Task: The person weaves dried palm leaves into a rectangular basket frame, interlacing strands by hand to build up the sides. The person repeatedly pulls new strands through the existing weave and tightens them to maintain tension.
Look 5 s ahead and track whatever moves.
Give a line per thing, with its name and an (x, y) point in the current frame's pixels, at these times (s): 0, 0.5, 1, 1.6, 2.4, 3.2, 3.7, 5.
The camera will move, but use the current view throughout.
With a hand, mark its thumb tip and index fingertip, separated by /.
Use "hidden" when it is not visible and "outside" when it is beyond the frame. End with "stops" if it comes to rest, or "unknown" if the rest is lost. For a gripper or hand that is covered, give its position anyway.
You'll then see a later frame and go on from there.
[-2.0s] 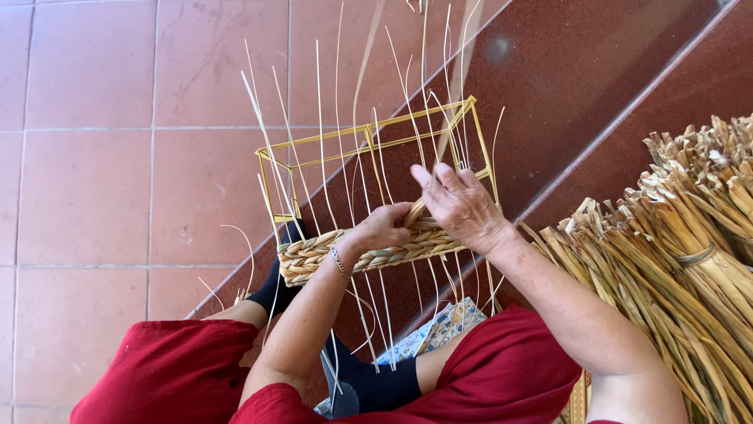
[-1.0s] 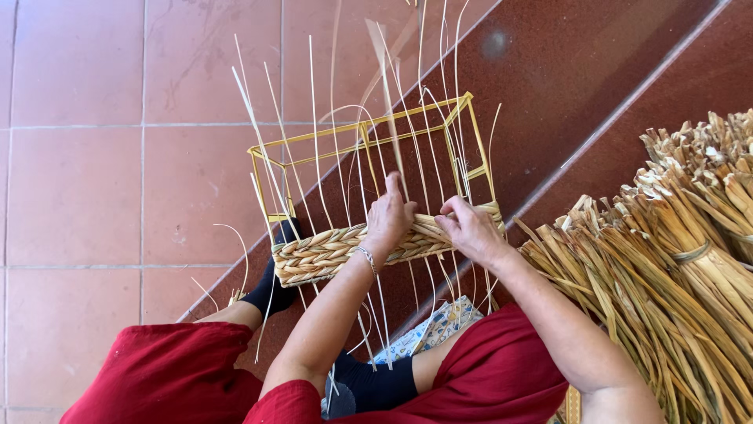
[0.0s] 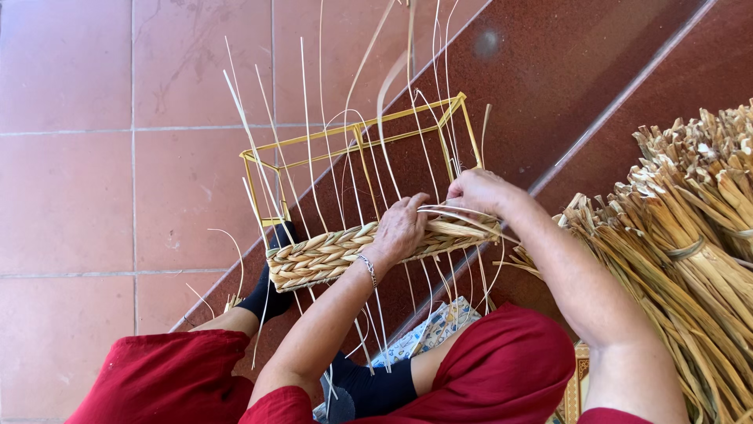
greenish dried palm strand: hidden hidden (629, 320) (603, 248) (525, 240) (467, 200) (474, 223) (516, 244)
right hand: (444, 210)/(449, 212) (445, 215)/(457, 213) (546, 241)/(554, 240) (555, 189)/(553, 187) (430, 216)/(443, 205) (434, 207)/(437, 176) (437, 212)/(437, 202) (591, 244)/(601, 245)

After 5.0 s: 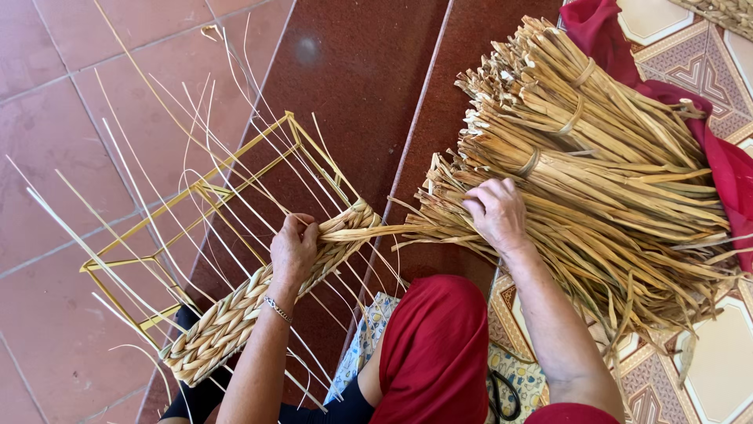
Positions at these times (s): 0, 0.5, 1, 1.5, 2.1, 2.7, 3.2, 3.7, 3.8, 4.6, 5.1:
greenish dried palm strand: (406, 230) (395, 228) (399, 212) (393, 215) (387, 220) (282, 151) (387, 195) (416, 174) (418, 172) (408, 205) (430, 214)
golden dried palm strand: (565, 241) (520, 220) (443, 189) (447, 202) (454, 195) (454, 200) (432, 210) (440, 210) (440, 213) (415, 227) (440, 242)
left hand: (313, 224)/(308, 223) (311, 230)/(306, 227) (316, 250)/(307, 248) (313, 227)/(296, 214) (314, 241)/(319, 221) (320, 235)/(319, 232) (331, 229)/(329, 236) (323, 245)/(316, 241) (322, 254)/(316, 247) (309, 221)/(302, 212) (318, 227)/(316, 226)
right hand: (466, 199)/(473, 196) (447, 180)/(452, 176) (318, 231)/(329, 220) (337, 223)/(338, 214) (365, 231)/(369, 223) (311, 191)/(313, 193) (365, 211)/(392, 200) (329, 227)/(344, 213) (333, 227)/(348, 208) (391, 217)/(400, 211) (349, 232)/(368, 226)

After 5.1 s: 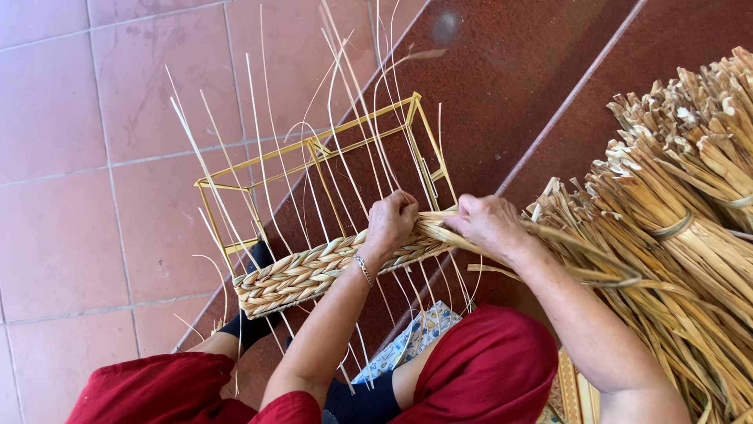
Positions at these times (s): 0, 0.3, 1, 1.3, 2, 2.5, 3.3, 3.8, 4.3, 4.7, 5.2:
greenish dried palm strand: (541, 232) (544, 234) (544, 173) (523, 216) (537, 209) (534, 209) (547, 214) (553, 219) (560, 227) (557, 244) (542, 239)
golden dried palm strand: (541, 265) (568, 278) (484, 114) (542, 178) (567, 184) (565, 184) (563, 178) (572, 189) (577, 192) (578, 205) (566, 210)
left hand: (415, 206)/(413, 204) (418, 210)/(411, 189) (435, 223)/(439, 212) (441, 205)/(431, 210) (432, 230)/(424, 199) (429, 226)/(426, 200) (438, 218)/(437, 208) (435, 219)/(433, 208) (431, 220)/(432, 216) (435, 197)/(417, 171) (438, 205)/(440, 194)
right hand: (446, 221)/(466, 222) (463, 254)/(478, 231) (457, 163)/(461, 162) (484, 198)/(515, 191) (425, 225)/(422, 201) (422, 210)/(422, 202) (441, 212)/(442, 208) (442, 209)/(461, 193) (445, 210)/(458, 199) (462, 211)/(470, 207) (560, 240)/(555, 241)

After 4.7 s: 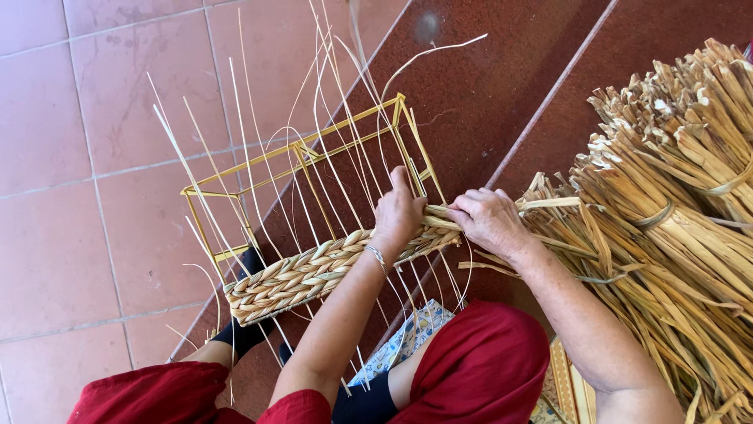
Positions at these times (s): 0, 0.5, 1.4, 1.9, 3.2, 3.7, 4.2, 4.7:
greenish dried palm strand: (541, 241) (527, 237) (557, 265) (585, 229) (401, 109) (374, 129) (370, 128) (379, 153)
golden dried palm strand: (559, 203) (548, 209) (559, 246) (602, 187) (612, 248) (605, 259) stops
left hand: (422, 200)/(402, 175) (425, 208)/(427, 197) (425, 196)/(428, 196) (427, 209)/(431, 194) (431, 196)/(427, 198) (441, 194)/(429, 197) (438, 186)/(430, 192) (427, 196)/(429, 191)
right hand: (448, 213)/(456, 209) (544, 237)/(540, 239) (597, 309)/(604, 290) (736, 253)/outside (441, 183)/(439, 174) (452, 179)/(453, 170) (447, 203)/(452, 187) (453, 183)/(450, 177)

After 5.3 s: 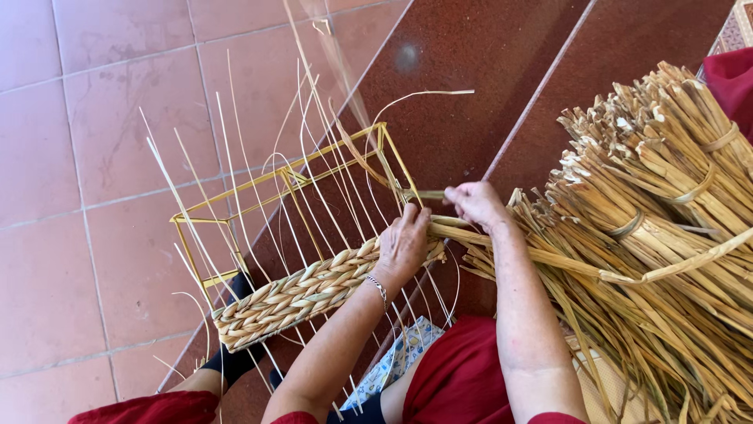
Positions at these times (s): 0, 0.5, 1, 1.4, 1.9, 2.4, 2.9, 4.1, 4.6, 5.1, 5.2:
greenish dried palm strand: (394, 188) (492, 165) (526, 174) (468, 117) (300, 216) (302, 214) (304, 226) (351, 294) (336, 298) (282, 329) (295, 323)
golden dried palm strand: (594, 273) (592, 284) (593, 289) (590, 284) (580, 269) (524, 129) (525, 145) (455, 160) (387, 198) (271, 238) (276, 205)
left hand: (417, 233)/(426, 213) (437, 247)/(443, 221) (437, 248)/(443, 222) (437, 236)/(430, 215) (404, 203)/(410, 200) (412, 204)/(411, 203) (401, 204)/(405, 208) (400, 208)/(391, 193) (378, 228)/(375, 221) (253, 245)/(258, 232) (310, 237)/(297, 212)
right hand: (447, 192)/(448, 201) (508, 145)/(496, 152) (554, 148)/(533, 152) (438, 176)/(433, 178) (459, 238)/(458, 242) (421, 209)/(436, 194) (435, 201)/(438, 201) (420, 209)/(420, 203) (420, 208)/(427, 202) (411, 214)/(410, 211) (409, 221)/(406, 215)

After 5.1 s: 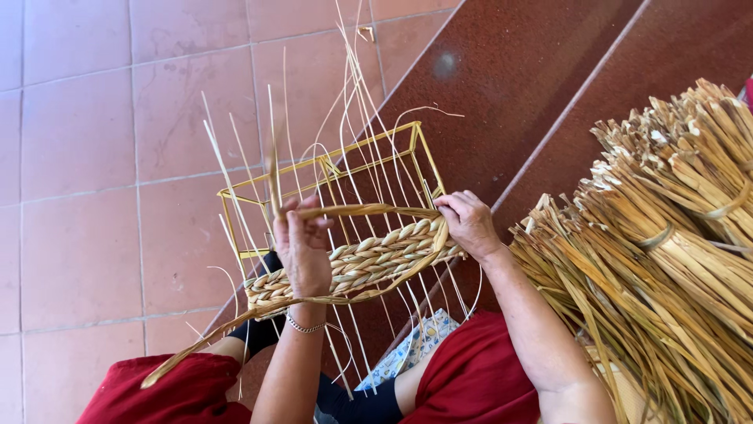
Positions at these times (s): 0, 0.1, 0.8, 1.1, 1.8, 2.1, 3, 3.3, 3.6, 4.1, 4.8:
greenish dried palm strand: (308, 300) (321, 295) (351, 280) (350, 277) (339, 179) (338, 181) (324, 211) (318, 240) (317, 251) (308, 261) (308, 261)
golden dried palm strand: (308, 212) (313, 184) (319, 157) (314, 186) (325, 269) (322, 278) (326, 294) (337, 320) (344, 326) (331, 322) (335, 207)
left hand: (294, 214)/(299, 202) (345, 214)/(335, 190) (422, 207)/(418, 206) (417, 210)/(414, 204) (429, 245)/(433, 243) (429, 206)/(426, 205) (389, 211)/(400, 214) (404, 227)/(408, 210) (376, 234)/(380, 228) (398, 276)/(383, 245) (404, 214)/(397, 207)
right hand: (440, 207)/(439, 204) (437, 213)/(435, 207) (434, 211)/(433, 210) (443, 220)/(433, 208) (439, 205)/(440, 198) (436, 203)/(437, 199) (432, 203)/(430, 199) (427, 212)/(422, 210) (429, 224)/(424, 215) (428, 202)/(420, 196) (422, 218)/(418, 213)

